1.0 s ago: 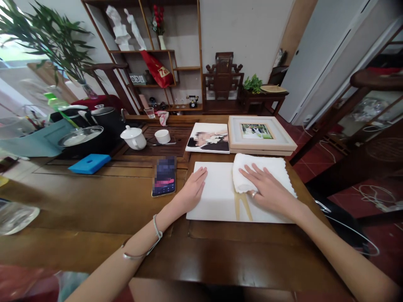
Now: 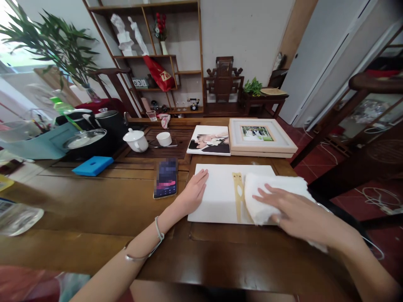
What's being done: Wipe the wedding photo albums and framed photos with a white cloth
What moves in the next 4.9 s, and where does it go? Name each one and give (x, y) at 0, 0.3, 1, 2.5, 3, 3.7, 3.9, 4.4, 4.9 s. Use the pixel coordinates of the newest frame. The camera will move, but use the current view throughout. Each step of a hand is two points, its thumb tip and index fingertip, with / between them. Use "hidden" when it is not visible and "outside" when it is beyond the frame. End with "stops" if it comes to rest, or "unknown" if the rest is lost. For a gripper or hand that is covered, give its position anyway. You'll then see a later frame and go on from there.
white cloth: (278, 201) (278, 202) (284, 211) (267, 174) (282, 205) (279, 194) (285, 207) (266, 182) (258, 172)
right hand: (277, 214)/(255, 196) (271, 223)/(253, 197) (280, 228)/(253, 201) (256, 186)/(245, 168) (279, 216)/(256, 194) (271, 208)/(253, 188) (277, 220)/(255, 196) (254, 196)/(242, 177) (244, 183)/(236, 166)

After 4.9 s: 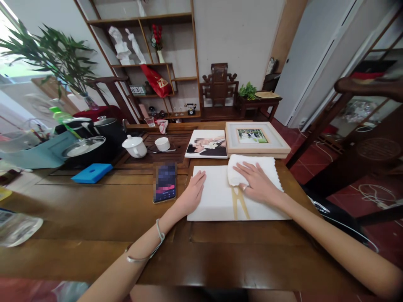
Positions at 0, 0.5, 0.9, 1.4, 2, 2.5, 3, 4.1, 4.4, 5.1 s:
white cloth: (253, 173) (244, 183) (232, 214) (232, 182) (240, 178) (244, 205) (230, 201) (257, 169) (251, 177) (255, 178)
right hand: (240, 184)/(232, 169) (237, 201)/(221, 183) (222, 238)/(205, 207) (216, 198)/(212, 178) (229, 193)/(222, 175) (226, 227)/(217, 201) (211, 218)/(209, 192) (246, 176)/(239, 166) (239, 189)/(231, 174) (247, 192)/(238, 181)

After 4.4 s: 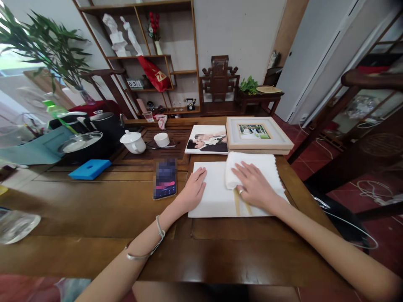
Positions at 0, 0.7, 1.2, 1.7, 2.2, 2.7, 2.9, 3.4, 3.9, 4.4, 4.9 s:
white cloth: (253, 173) (258, 174) (239, 194) (236, 209) (263, 194) (258, 172) (266, 186) (266, 169) (283, 209) (277, 177) (279, 189)
right hand: (241, 185)/(233, 170) (249, 188)/(240, 177) (227, 209)/(218, 186) (229, 236)/(210, 206) (250, 210)/(238, 187) (250, 186)/(237, 169) (263, 201)/(244, 185) (254, 181)/(246, 166) (271, 211)/(256, 199) (272, 190)/(256, 175) (260, 189)/(255, 178)

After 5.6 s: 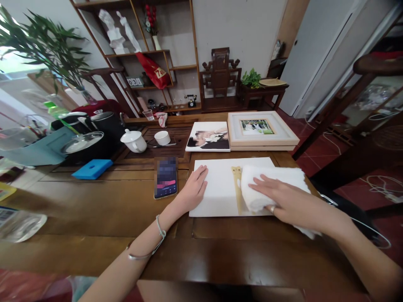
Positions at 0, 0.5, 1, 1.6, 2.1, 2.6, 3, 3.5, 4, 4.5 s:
white cloth: (276, 192) (280, 195) (266, 169) (267, 170) (264, 178) (255, 184) (241, 173) (239, 217) (240, 183) (236, 172)
right hand: (272, 205)/(248, 186) (286, 209)/(254, 194) (261, 183)/(244, 168) (259, 183)/(244, 168) (262, 193)/(240, 178) (256, 198)/(233, 185) (238, 189)/(221, 177) (231, 247)/(212, 222) (235, 202)/(219, 189) (232, 188)/(218, 173)

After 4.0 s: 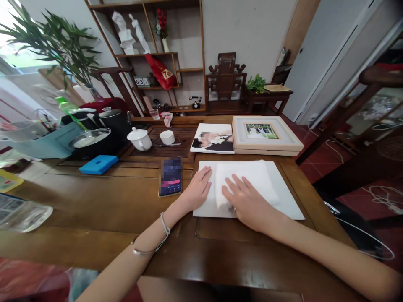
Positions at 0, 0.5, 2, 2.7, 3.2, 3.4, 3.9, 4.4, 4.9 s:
white cloth: (244, 185) (240, 175) (239, 195) (238, 175) (226, 161) (254, 163) (241, 197) (239, 220) (243, 174)
right hand: (239, 204)/(223, 190) (235, 190)/(222, 175) (227, 217)/(216, 198) (225, 185)/(217, 178) (220, 162)/(214, 161) (246, 169)/(234, 162) (235, 217)/(221, 202) (224, 243)/(213, 219) (232, 187)/(224, 171)

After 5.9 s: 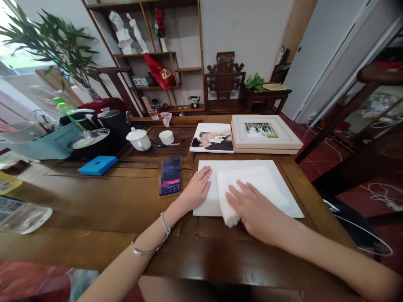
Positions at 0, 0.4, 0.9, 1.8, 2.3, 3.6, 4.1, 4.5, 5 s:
white cloth: (249, 195) (244, 188) (255, 213) (260, 198) (266, 195) (251, 183) (251, 198) (253, 205) (249, 188)
right hand: (246, 215)/(226, 197) (248, 206)/(226, 188) (256, 232)/(231, 213) (260, 208)/(247, 203) (264, 209)/(250, 202) (244, 199)/(227, 182) (245, 215)/(223, 196) (247, 225)/(223, 206) (244, 205)/(224, 188)

